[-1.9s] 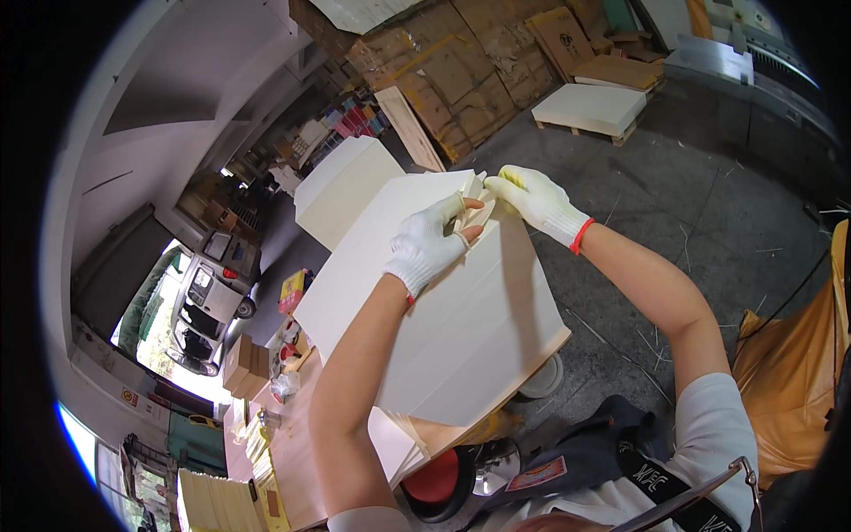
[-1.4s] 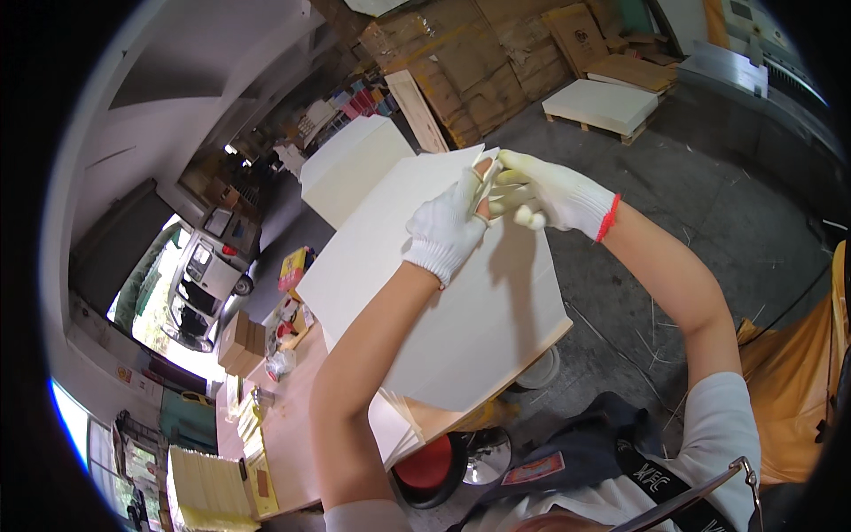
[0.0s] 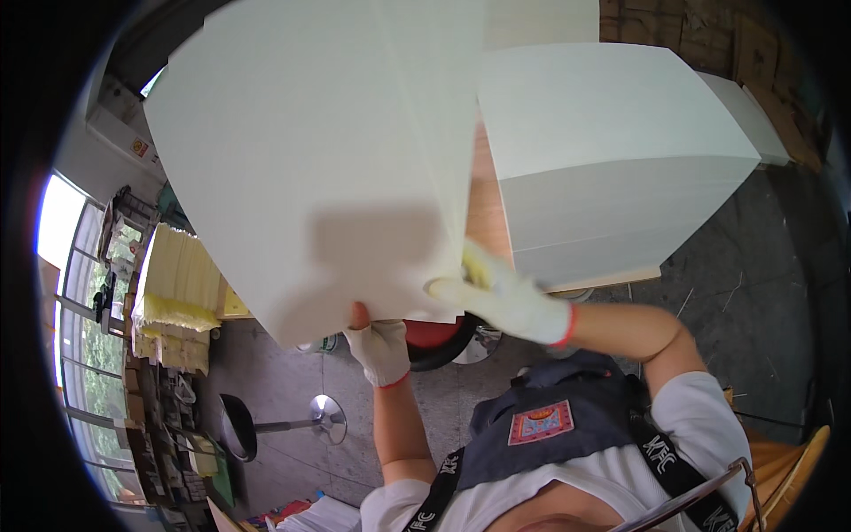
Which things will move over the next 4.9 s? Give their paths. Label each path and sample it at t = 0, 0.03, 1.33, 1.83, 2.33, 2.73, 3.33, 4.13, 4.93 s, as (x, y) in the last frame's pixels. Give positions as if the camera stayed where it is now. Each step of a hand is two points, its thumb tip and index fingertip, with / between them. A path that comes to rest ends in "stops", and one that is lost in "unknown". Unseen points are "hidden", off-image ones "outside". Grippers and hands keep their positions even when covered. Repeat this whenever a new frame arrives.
bunch of white paper sheets: (326, 153) (322, 154) (418, 266) stops
left hand: (356, 302)/(354, 279) (355, 301)/(350, 280) (504, 137)/(521, 96) (657, 109)/(656, 101) (672, 101)/(676, 91) (690, 133)/(688, 92) (684, 133)/(686, 106) (684, 126)/(686, 109) (687, 134)/(689, 113)
right hand: (440, 280)/(435, 255) (427, 285)/(427, 269) (679, 232)/(667, 232) (721, 124)/(735, 137) (734, 86)/(722, 113) (743, 94)/(725, 111) stops

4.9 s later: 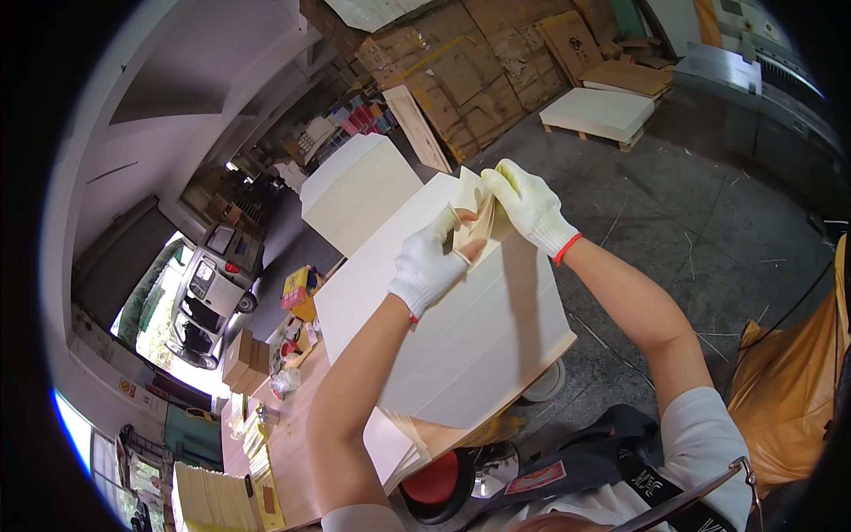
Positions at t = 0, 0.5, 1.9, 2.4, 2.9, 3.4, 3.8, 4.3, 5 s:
left hand: (474, 247)/(471, 224) (473, 251)/(473, 219) (466, 227)/(469, 200) (481, 240)/(479, 220) (482, 245)/(481, 217) (474, 239)/(487, 214) (469, 243)/(487, 223) (488, 249)/(491, 223) (483, 243)/(486, 210)
right hand: (487, 173)/(500, 188) (487, 175)/(501, 186) (497, 178)/(507, 198) (495, 177)/(506, 197) (494, 181)/(504, 195) (494, 177)/(506, 198) (516, 214)/(526, 204) (514, 187)/(526, 197) (507, 222)/(530, 214)

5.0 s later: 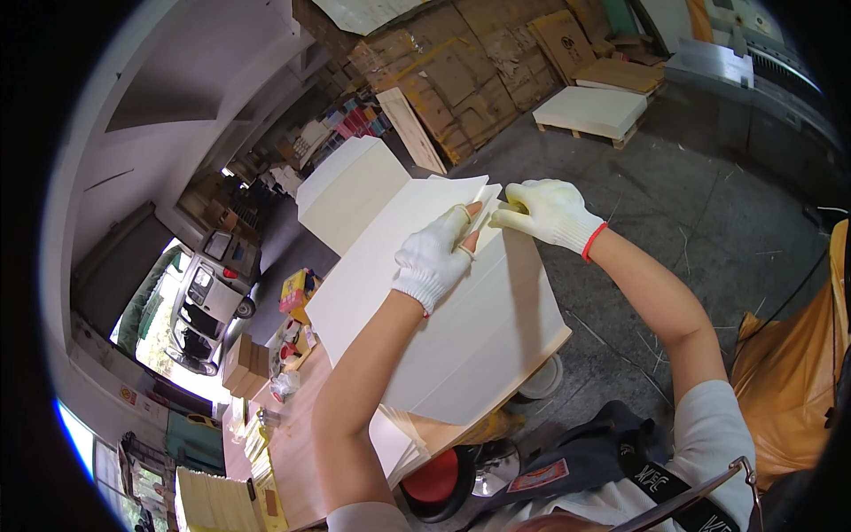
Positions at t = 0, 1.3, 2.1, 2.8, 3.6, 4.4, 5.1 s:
bunch of white paper sheets: (383, 266) (381, 264) (380, 264) (380, 265) (384, 263) (399, 272) (324, 355)
left hand: (473, 239)/(476, 207) (468, 233)/(468, 216) (457, 225)/(465, 207) (461, 229)/(476, 214) (476, 240)/(480, 215) (410, 371)/(425, 347) (336, 463)/(336, 445)
right hand: (496, 218)/(520, 210) (486, 181)/(499, 197) (484, 183)/(495, 194) (498, 211)/(513, 201) (491, 185)/(509, 199) (458, 234)/(459, 242) (371, 307)/(364, 316)

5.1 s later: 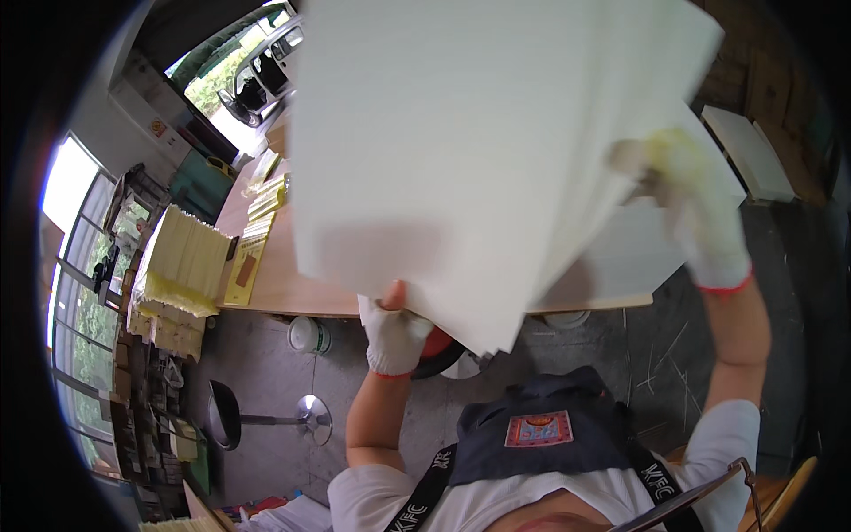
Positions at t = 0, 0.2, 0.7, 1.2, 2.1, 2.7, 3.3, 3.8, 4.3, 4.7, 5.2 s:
bunch of white paper sheets: (459, 146) (350, 162) (405, 254) (406, 267) stops
left hand: (389, 277)/(398, 255) (358, 285)/(353, 266) (405, 296)/(406, 298) (397, 314)/(400, 310) (664, 155)/(663, 144) (680, 154)/(687, 140) (687, 159)/(691, 137) (689, 171)/(694, 151) (691, 176)/(692, 162) (684, 162)/(693, 155) (686, 178)/(704, 159)
right hand: (659, 152)/(616, 147) (440, 254)/(436, 251) (445, 274)/(450, 282) (460, 300)/(461, 309) (711, 176)/(724, 194) (734, 134)/(720, 162) (735, 145)/(721, 161) (734, 144)/(720, 157) (730, 144)/(719, 159) (730, 144)/(719, 157) (739, 148)/(727, 160)

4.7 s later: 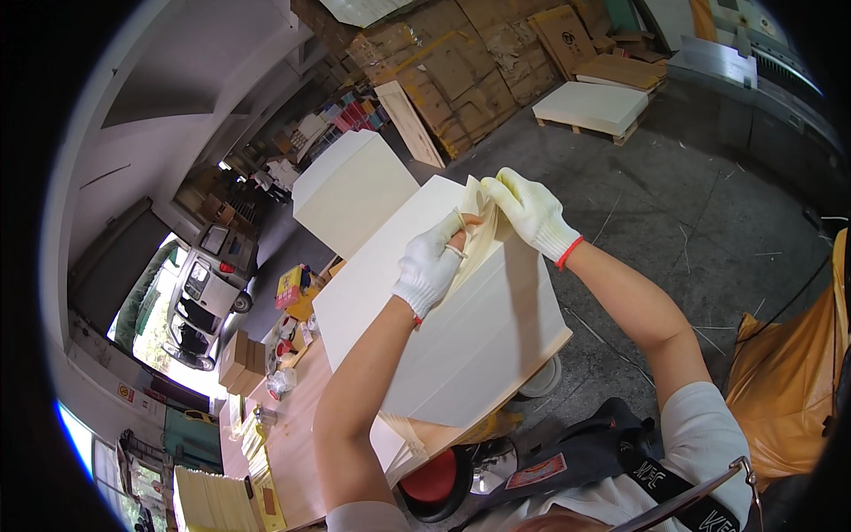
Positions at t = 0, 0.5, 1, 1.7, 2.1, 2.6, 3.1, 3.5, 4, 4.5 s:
left hand: (464, 239)/(472, 222) (475, 251)/(479, 218) (470, 238)/(477, 204) (479, 248)/(473, 218) (477, 245)/(481, 222) (468, 240)/(477, 216) (476, 240)/(482, 216) (470, 241)/(484, 226) (485, 251)/(484, 223) (480, 251)/(484, 221)
right hand: (486, 183)/(498, 195) (492, 179)/(503, 191) (505, 220)/(525, 212) (492, 182)/(504, 203) (492, 185)/(501, 200) (491, 186)/(500, 199) (493, 188)/(505, 200) (501, 210)/(510, 200) (497, 191)/(509, 204) (497, 191)/(511, 206)

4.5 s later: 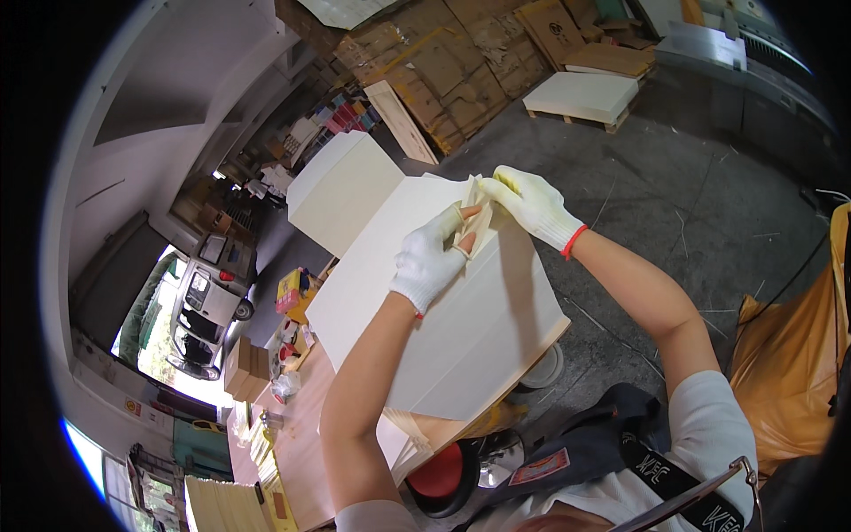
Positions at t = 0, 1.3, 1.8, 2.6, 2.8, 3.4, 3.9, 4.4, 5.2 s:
bunch of white paper sheets: (383, 263) (378, 264) (379, 265) (379, 264) (379, 265) (382, 266) (381, 265) (382, 275) (423, 320)
left hand: (470, 242)/(473, 213) (467, 234)/(461, 202) (453, 228)/(467, 216) (461, 226)/(467, 208) (471, 235)/(472, 215) (459, 231)/(474, 216) (475, 241)/(473, 216) (460, 239)/(450, 192) (390, 402)/(399, 385)
right hand: (484, 182)/(499, 196) (484, 185)/(497, 193) (476, 197)/(491, 196) (481, 185)/(492, 194) (481, 186)/(491, 193) (498, 212)/(511, 204) (488, 187)/(499, 197) (471, 196)/(470, 220) (517, 236)/(513, 248)

